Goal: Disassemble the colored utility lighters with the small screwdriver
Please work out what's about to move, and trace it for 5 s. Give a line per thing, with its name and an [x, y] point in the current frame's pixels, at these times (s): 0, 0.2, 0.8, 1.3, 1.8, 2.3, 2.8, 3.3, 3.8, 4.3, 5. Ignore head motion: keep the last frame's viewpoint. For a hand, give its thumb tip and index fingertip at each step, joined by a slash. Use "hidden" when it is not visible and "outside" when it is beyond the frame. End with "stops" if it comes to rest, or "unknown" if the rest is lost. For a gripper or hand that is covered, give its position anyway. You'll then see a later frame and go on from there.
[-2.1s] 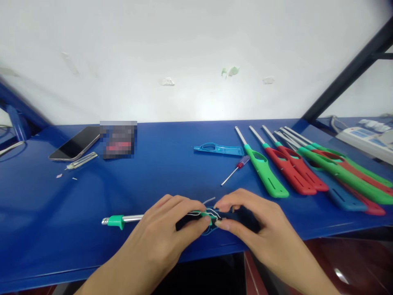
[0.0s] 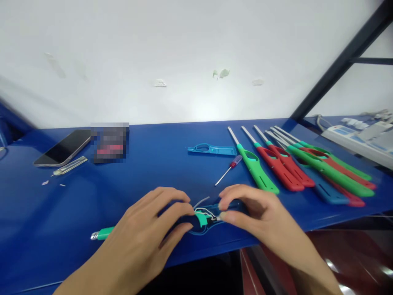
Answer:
opened blue utility lighter with green trigger: [195, 220] [187, 220] [187, 219] [189, 216] [192, 216] stops
left hand: [183, 222]/[194, 216] [177, 222]/[185, 200] [175, 213]/[185, 213] [177, 215]/[190, 214] [176, 218]/[192, 212] [174, 223]/[192, 214] [171, 215]/[193, 210] [164, 218]/[191, 212] [167, 218]/[192, 213] [171, 220]/[191, 214] [168, 220]/[195, 211]
right hand: [217, 214]/[220, 211] [224, 200]/[223, 204] [203, 202]/[199, 204] [207, 203]/[204, 210] [206, 209]/[205, 211] [205, 210]/[204, 211] [206, 207]/[203, 211] [208, 209]/[203, 212] [212, 207]/[203, 213] [220, 210]/[194, 209] [219, 213]/[204, 217]

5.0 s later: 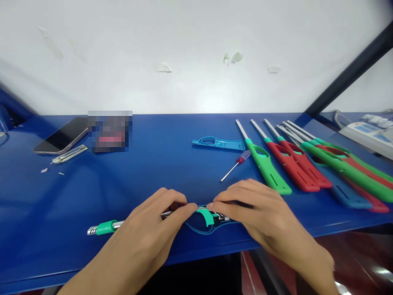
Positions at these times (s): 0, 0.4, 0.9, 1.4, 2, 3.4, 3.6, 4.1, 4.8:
opened blue utility lighter with green trigger: [196, 215] [196, 215] [196, 215] [196, 214] [195, 216] [189, 216] stops
left hand: [170, 215]/[199, 207] [177, 214]/[195, 213] [171, 216]/[194, 213] [179, 226]/[195, 218] [177, 226]/[193, 223] [162, 219]/[178, 214] [159, 219]/[180, 214] [152, 223]/[180, 213] [156, 229]/[185, 209]
right hand: [226, 212]/[209, 214] [227, 210]/[211, 214] [226, 209]/[210, 214] [230, 207]/[210, 211] [216, 228]/[207, 218] [207, 231]/[205, 215] [206, 232]/[204, 216] stops

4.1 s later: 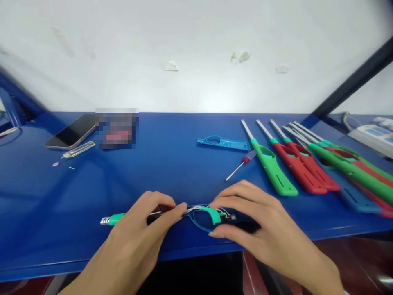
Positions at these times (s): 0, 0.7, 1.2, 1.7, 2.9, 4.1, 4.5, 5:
opened blue utility lighter with green trigger: [195, 212] [195, 212] [196, 212] [200, 212] [201, 213] [203, 212] [203, 216] [203, 218]
left hand: [158, 218]/[186, 209] [162, 224]/[191, 206] [161, 225]/[191, 205] [156, 225]/[200, 208] [154, 232]/[203, 214] [156, 235]/[205, 208] [151, 233]/[205, 213] [158, 231]/[203, 213]
right hand: [210, 229]/[208, 214] [210, 229]/[210, 213] [222, 216]/[217, 207] [226, 218]/[220, 210] [227, 222]/[209, 222] [225, 215]/[219, 213] [235, 214]/[226, 216] [229, 215]/[214, 197]

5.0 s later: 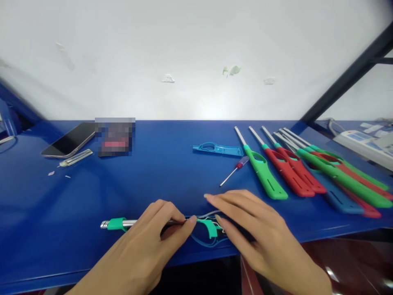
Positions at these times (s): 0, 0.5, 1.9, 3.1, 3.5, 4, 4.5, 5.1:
opened blue utility lighter with green trigger: [198, 224] [199, 223] [198, 221] [194, 219] [191, 207] [189, 208] [190, 207] [198, 208]
left hand: [155, 238]/[199, 219] [150, 244]/[201, 221] [151, 239]/[199, 221] [155, 227]/[190, 218] [158, 208]/[188, 210] [123, 175]/[127, 167] [141, 190]/[152, 185] [194, 206]/[205, 206]
right hand: [224, 220]/[209, 202] [238, 219]/[217, 221] [219, 223]/[210, 220] [220, 222]/[208, 219] [222, 212]/[208, 202] [223, 213]/[211, 202] [217, 215]/[206, 205] [217, 218]/[206, 207]

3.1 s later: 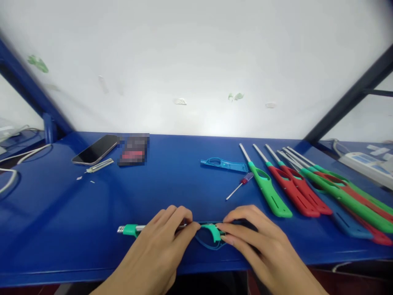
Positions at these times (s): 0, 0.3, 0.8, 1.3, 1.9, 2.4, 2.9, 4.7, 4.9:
opened blue utility lighter with green trigger: [202, 229] [199, 217] [198, 217] [198, 217] [206, 218] [206, 219] [206, 224] [199, 222] [198, 223]
left hand: [167, 233]/[199, 227] [170, 215]/[197, 219] [145, 183]/[147, 176] [159, 197]/[167, 193] [203, 216]/[213, 217] [210, 226]/[212, 218] [211, 236]/[211, 222] [139, 182]/[147, 175] [164, 192]/[166, 190]
right hand: [226, 233]/[215, 230] [229, 224]/[215, 213] [230, 224]/[218, 213] [224, 227]/[213, 216] [223, 229]/[213, 217] [222, 233]/[214, 219] [224, 234]/[214, 225] [224, 239]/[219, 222] [221, 246]/[214, 222]

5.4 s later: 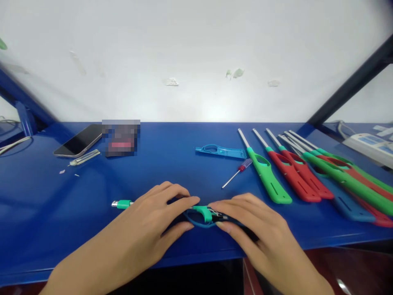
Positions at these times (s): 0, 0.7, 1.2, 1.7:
left hand: [185, 222]/[201, 203] [189, 225]/[203, 205] [189, 225]/[204, 209] [179, 212]/[189, 196]

